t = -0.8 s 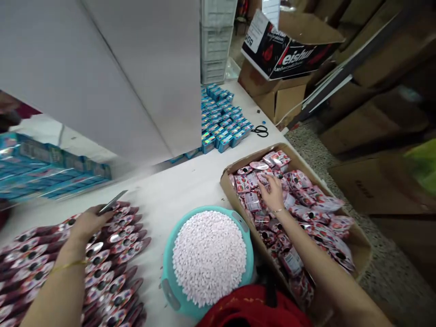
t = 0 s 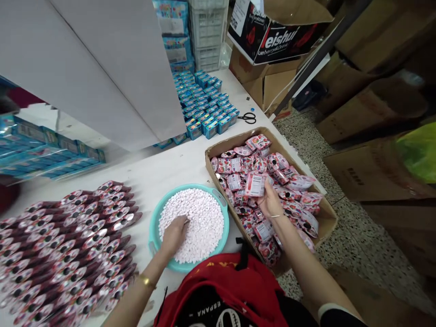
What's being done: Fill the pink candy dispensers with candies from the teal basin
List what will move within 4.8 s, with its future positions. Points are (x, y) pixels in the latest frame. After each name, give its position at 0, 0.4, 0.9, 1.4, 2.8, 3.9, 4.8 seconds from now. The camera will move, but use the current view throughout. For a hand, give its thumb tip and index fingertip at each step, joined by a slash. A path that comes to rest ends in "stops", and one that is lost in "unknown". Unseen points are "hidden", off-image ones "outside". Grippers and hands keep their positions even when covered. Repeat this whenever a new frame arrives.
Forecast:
narrow metal scoop: (186, 219) (191, 222) (186, 227) (174, 226) (179, 227) hidden (191, 219)
pink pouch candy dispenser: (255, 184) (218, 211) (203, 222) (208, 217) (197, 229) hidden (103, 187)
pink pouch candy dispenser: hidden hidden hidden hidden hidden (222, 163) (220, 228)
left hand: (185, 223)/(188, 218) (184, 229)/(185, 223) (177, 237)/(177, 236) (169, 233)/(171, 230) (182, 236)/(175, 242) unknown
right hand: (266, 178)/(254, 180) (219, 219)/(220, 208) (208, 225)/(201, 216) (214, 221)/(210, 211) (207, 230)/(198, 221) (220, 166)/(225, 158) (225, 215)/(216, 210)

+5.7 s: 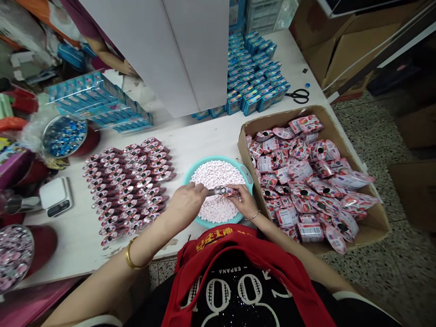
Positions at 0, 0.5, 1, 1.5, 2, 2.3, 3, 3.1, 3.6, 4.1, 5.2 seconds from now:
narrow metal scoop: (213, 192) (216, 191) (209, 190) (211, 188) (192, 173) (166, 180) (197, 197) (204, 201) (216, 192) (216, 194) (212, 191)
pink pouch candy dispenser: (228, 192) (238, 184) (230, 188) (228, 192) (188, 181) (161, 187) (167, 177) stops
pink pouch candy dispenser: hidden hidden hidden hidden hidden (279, 158) (280, 169) (261, 180) (242, 197) (229, 195) (232, 195)
left hand: (199, 193)/(204, 197) (217, 194)/(219, 190) (199, 196)/(202, 190) (203, 196)/(204, 190) (189, 187)/(187, 178) (166, 188)/(163, 182) (187, 200)/(189, 197) (199, 203)/(200, 202) (211, 197)/(212, 192) (206, 197)/(208, 197) (205, 194)/(207, 189)
right hand: (228, 196)/(228, 187) (238, 190)/(242, 182) (235, 192)/(233, 184) (228, 195)/(225, 186) (253, 171)/(253, 160) (276, 163)/(276, 150) (271, 172)/(279, 163) (260, 182)/(266, 173) (240, 202)/(243, 194) (230, 199)/(226, 190) (234, 199)/(233, 191)

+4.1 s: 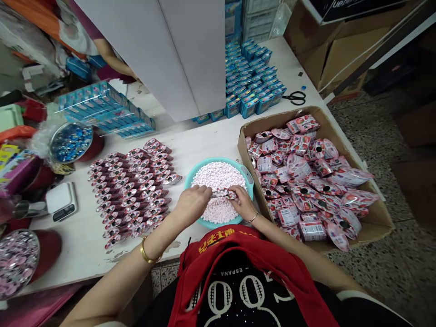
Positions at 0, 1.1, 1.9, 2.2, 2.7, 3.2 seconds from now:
narrow metal scoop: (217, 193) (213, 191) (226, 189) (193, 175) (175, 181) (205, 198)
pink pouch candy dispenser: (230, 194) (233, 195) (221, 198) (193, 180) (171, 186) (167, 185)
pink pouch candy dispenser: hidden hidden hidden hidden (264, 162) (274, 173)
left hand: (208, 197)/(209, 197) (207, 194)/(209, 189) (218, 201)/(217, 190) (191, 187)/(188, 179) (174, 189)/(170, 185) (202, 202)/(202, 201)
right hand: (232, 198)/(227, 190) (235, 199)/(234, 191) (223, 201)/(219, 193) (256, 168)/(256, 157) (264, 169)/(259, 158) (269, 177)/(273, 167)

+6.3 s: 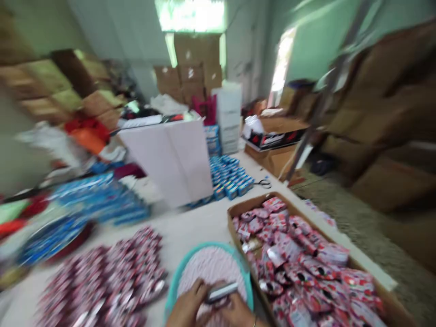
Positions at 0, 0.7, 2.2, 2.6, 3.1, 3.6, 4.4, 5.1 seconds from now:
narrow metal scoop: hidden (156, 292) (209, 289) (212, 284) (218, 303) (208, 288) (218, 291) (159, 310)
pink pouch candy dispenser: (213, 308) (149, 302) (158, 303) stops
pink pouch candy dispenser: hidden (262, 258) (227, 285) (228, 285) (234, 272) (227, 280) (217, 301) (153, 325)
right hand: (245, 293)/(237, 270) (263, 255)/(261, 249) (230, 294)/(228, 279) (231, 292)/(228, 278) (236, 281)/(237, 266) (232, 289)/(229, 274) (221, 302)/(218, 285) (270, 273)/(273, 253)

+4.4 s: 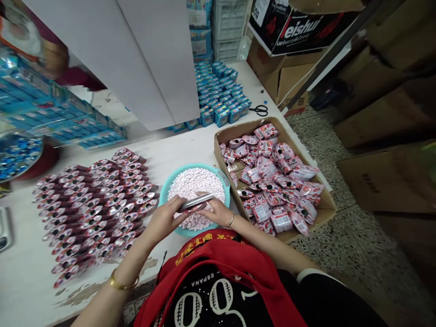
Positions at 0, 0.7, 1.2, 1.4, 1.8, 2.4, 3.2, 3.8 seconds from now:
narrow metal scoop: (198, 200) (149, 210) (190, 204) (201, 201) (195, 201) (195, 202) (201, 205) (195, 203)
pink pouch candy dispenser: (196, 208) (144, 219) stops
pink pouch candy dispenser: hidden (240, 187) (215, 227) (215, 227) (213, 206) (205, 202) (212, 193) (207, 202)
left hand: (186, 212)/(186, 204) (149, 221)/(145, 215) (187, 209)/(187, 207) (202, 203)/(202, 201) (190, 205)/(191, 200) (182, 207)/(185, 205) (196, 209)/(198, 204) (184, 208)/(186, 209)
right hand: (200, 207)/(198, 197) (246, 189)/(252, 175) (232, 241)/(220, 217) (230, 239)/(219, 221) (212, 213)/(217, 207) (208, 206)/(207, 201) (215, 198)/(215, 189) (210, 205)/(204, 197)

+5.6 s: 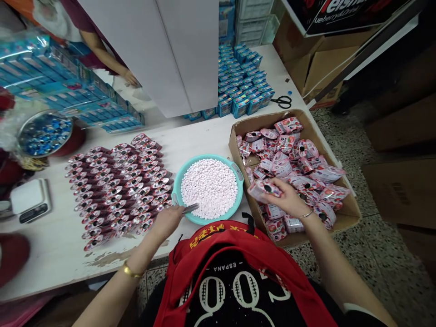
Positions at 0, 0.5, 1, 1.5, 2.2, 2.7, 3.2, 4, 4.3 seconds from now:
narrow metal scoop: (190, 208) (213, 195) (207, 192) (196, 185) (207, 192) (209, 194) (210, 193) (156, 211) (161, 208)
pink pouch candy dispenser: (264, 190) (237, 206) (222, 191) (225, 188) (225, 197) (220, 194) (213, 210) (162, 217) (166, 213)
left hand: (183, 212)/(186, 209) (215, 197)/(215, 193) (200, 197)/(201, 193) (190, 191)/(190, 189) (201, 195)/(202, 190) (198, 197)/(199, 198) (211, 209)/(209, 202) (158, 224)/(154, 216) (165, 217)/(157, 210)
right hand: (263, 194)/(268, 190) (233, 210)/(236, 204) (223, 195)/(221, 188) (226, 193)/(225, 185) (225, 201)/(224, 194) (222, 198)/(219, 190) (210, 210)/(211, 205) (241, 182)/(239, 180) (270, 184)/(270, 178)

